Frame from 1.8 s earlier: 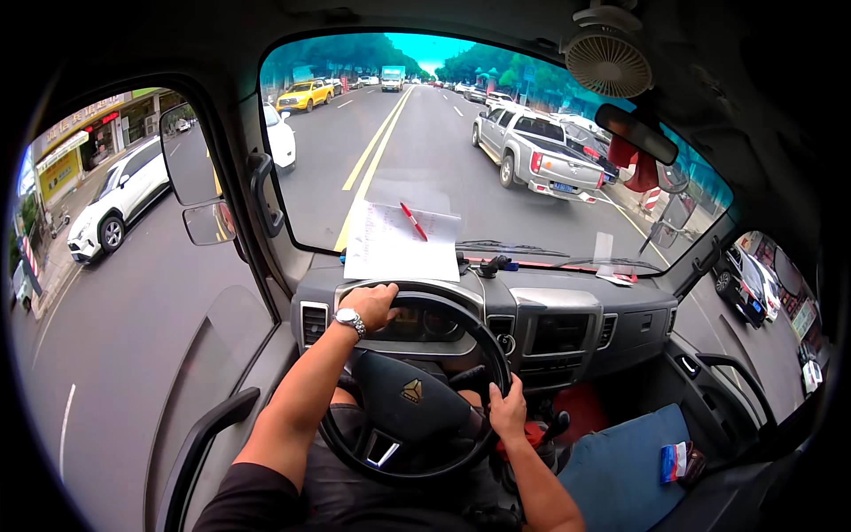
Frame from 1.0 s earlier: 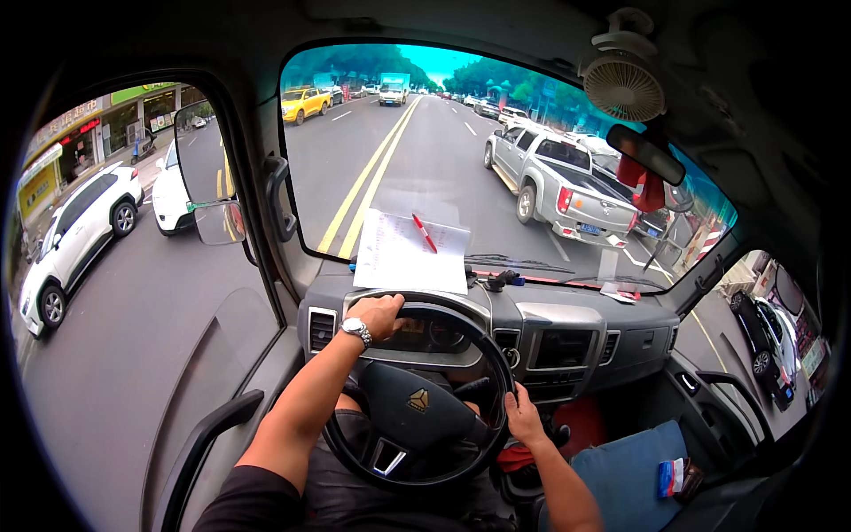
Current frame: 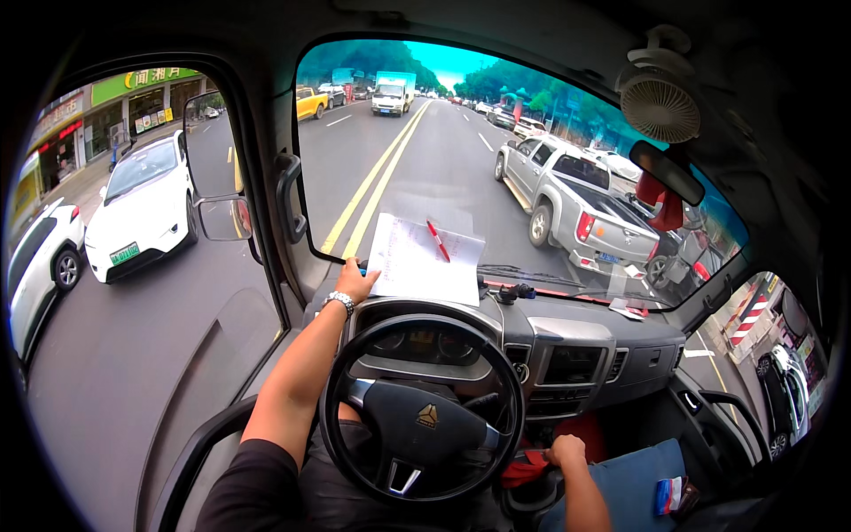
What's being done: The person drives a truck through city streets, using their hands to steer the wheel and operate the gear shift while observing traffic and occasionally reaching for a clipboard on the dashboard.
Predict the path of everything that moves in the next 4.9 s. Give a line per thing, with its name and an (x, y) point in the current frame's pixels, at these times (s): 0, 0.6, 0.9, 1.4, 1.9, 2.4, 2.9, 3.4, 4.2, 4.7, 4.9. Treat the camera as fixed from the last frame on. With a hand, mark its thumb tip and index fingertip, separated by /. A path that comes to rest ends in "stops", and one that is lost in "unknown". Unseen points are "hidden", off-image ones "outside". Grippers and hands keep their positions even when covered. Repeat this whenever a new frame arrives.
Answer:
black gear shift lever: (565, 452) (560, 448) (568, 468) (556, 478) (557, 485) (551, 463) (561, 484) hidden hidden hidden hidden
white papers with red pen: (424, 261) (429, 276) (430, 288) stops
left hand: (378, 273)/(355, 260) (376, 280)/(378, 285) (377, 286)/(378, 298) (408, 324)/(378, 320) (412, 324)/(383, 319) (407, 323)/(378, 319) (401, 328)/(374, 323) (398, 324)/(382, 319) (342, 388)/(336, 387) stops
right hand: (543, 453)/(558, 450) (546, 462)/(552, 455) (552, 472)/(560, 467) (544, 480)/(546, 479) (539, 481)/(547, 482) (536, 446)/(544, 441) (506, 421)/(519, 414) (501, 366)/(509, 356) (515, 388)/(513, 385) (525, 415)/(518, 416) (518, 433)/(513, 434)

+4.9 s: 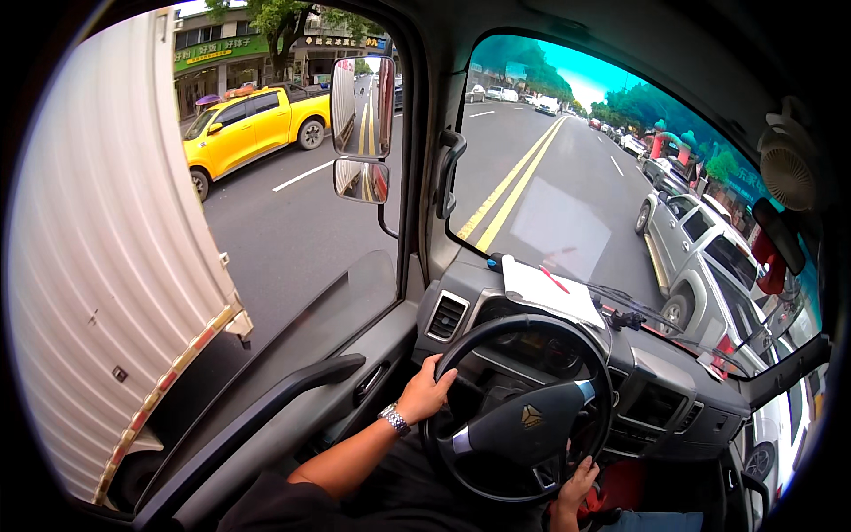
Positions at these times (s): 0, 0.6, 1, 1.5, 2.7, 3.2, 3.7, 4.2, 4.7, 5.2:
left hand: (456, 371)/(443, 359) (508, 324)/(484, 318) (557, 332)/(528, 317) (569, 337)/(542, 321) (531, 330)/(507, 318) (496, 331)/(478, 322) (501, 335)/(484, 322) (504, 338)/(485, 327) (521, 334)/(505, 320) (518, 333)/(503, 318)
right hand: (590, 458)/(583, 459) (603, 414)/(608, 411) (595, 437)/(587, 440) (594, 450)/(584, 453) (603, 483)/(618, 476) (606, 483)/(607, 484) (606, 487)/(607, 488) (602, 492)/(606, 491) stops

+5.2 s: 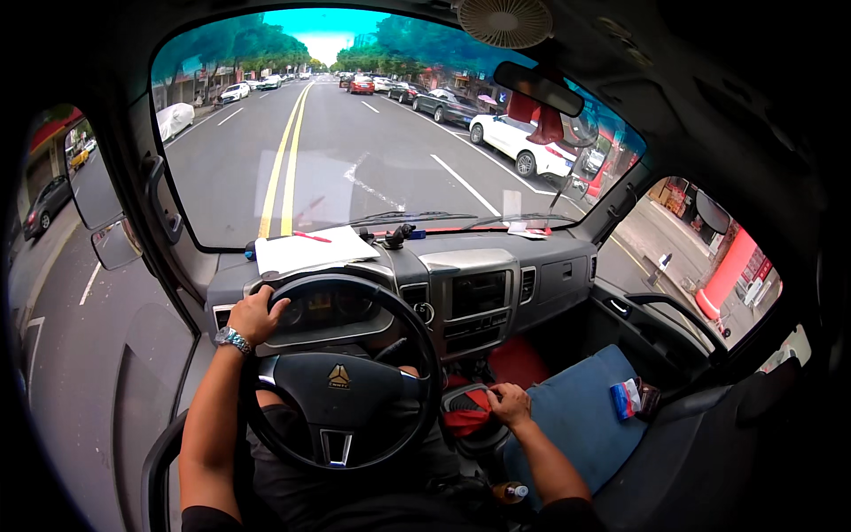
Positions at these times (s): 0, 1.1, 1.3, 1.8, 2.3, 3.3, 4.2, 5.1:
black gear shift lever: (505, 400) (501, 390) (489, 372) stops
left hand: (285, 302)/(269, 298) (277, 312)/(262, 309) (277, 313)/(261, 314) (276, 313)/(259, 312) (273, 319)/(257, 315) (268, 325)/(254, 322) (291, 304)/(273, 299) (300, 298)/(282, 288)
right hand: (488, 392)/(492, 390) (488, 386)/(489, 377) (482, 376)/(485, 367) (469, 368)/(475, 361) (473, 371)/(479, 365) stops

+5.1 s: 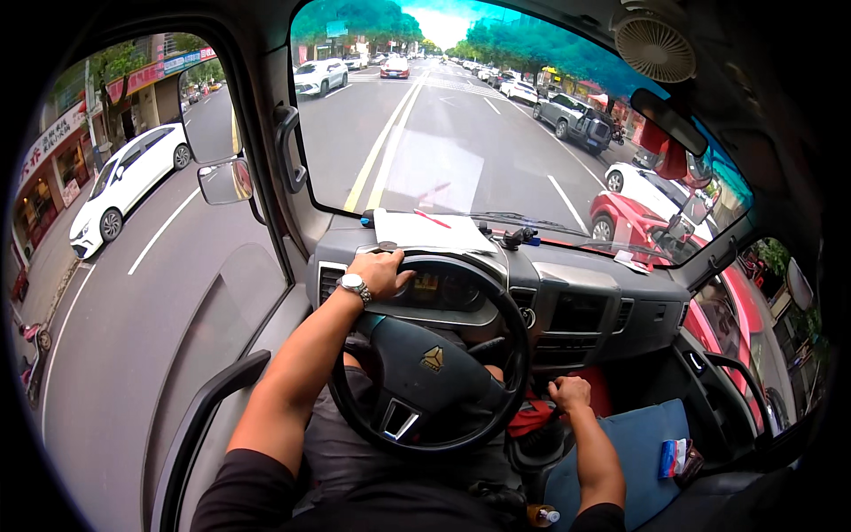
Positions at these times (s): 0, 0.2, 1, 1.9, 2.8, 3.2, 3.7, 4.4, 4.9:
black gear shift lever: (566, 390) (566, 390) (566, 392) (572, 419) (571, 436) (582, 429) stops
left hand: (411, 274)/(394, 260) (411, 274)/(395, 260) (389, 281)/(374, 269) (373, 295)/(359, 282) (378, 288)/(366, 274) (383, 288)/(371, 271) (379, 289)/(368, 272) (377, 291)/(364, 276) (376, 293)/(363, 278)
right hand: (550, 384)/(556, 385) (550, 383)/(555, 385) (551, 410)/(559, 401) (561, 419)/(563, 419) (550, 433)/(565, 434) (539, 357)/(541, 349) (514, 345)/(518, 342) (517, 342)/(519, 339) (520, 340)/(520, 337)

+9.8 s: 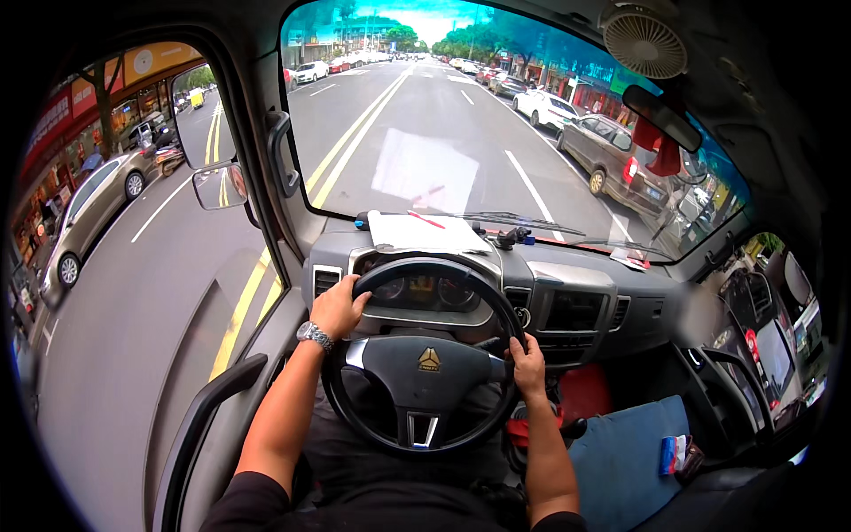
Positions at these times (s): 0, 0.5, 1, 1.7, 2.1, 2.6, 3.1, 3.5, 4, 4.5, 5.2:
left hand: (367, 294)/(355, 279) (374, 291)/(362, 277) (374, 288)/(363, 272) (336, 334)/(334, 334) (344, 337)/(345, 335) (348, 311)/(333, 287) (370, 287)/(358, 278) (367, 289)/(355, 282) stops

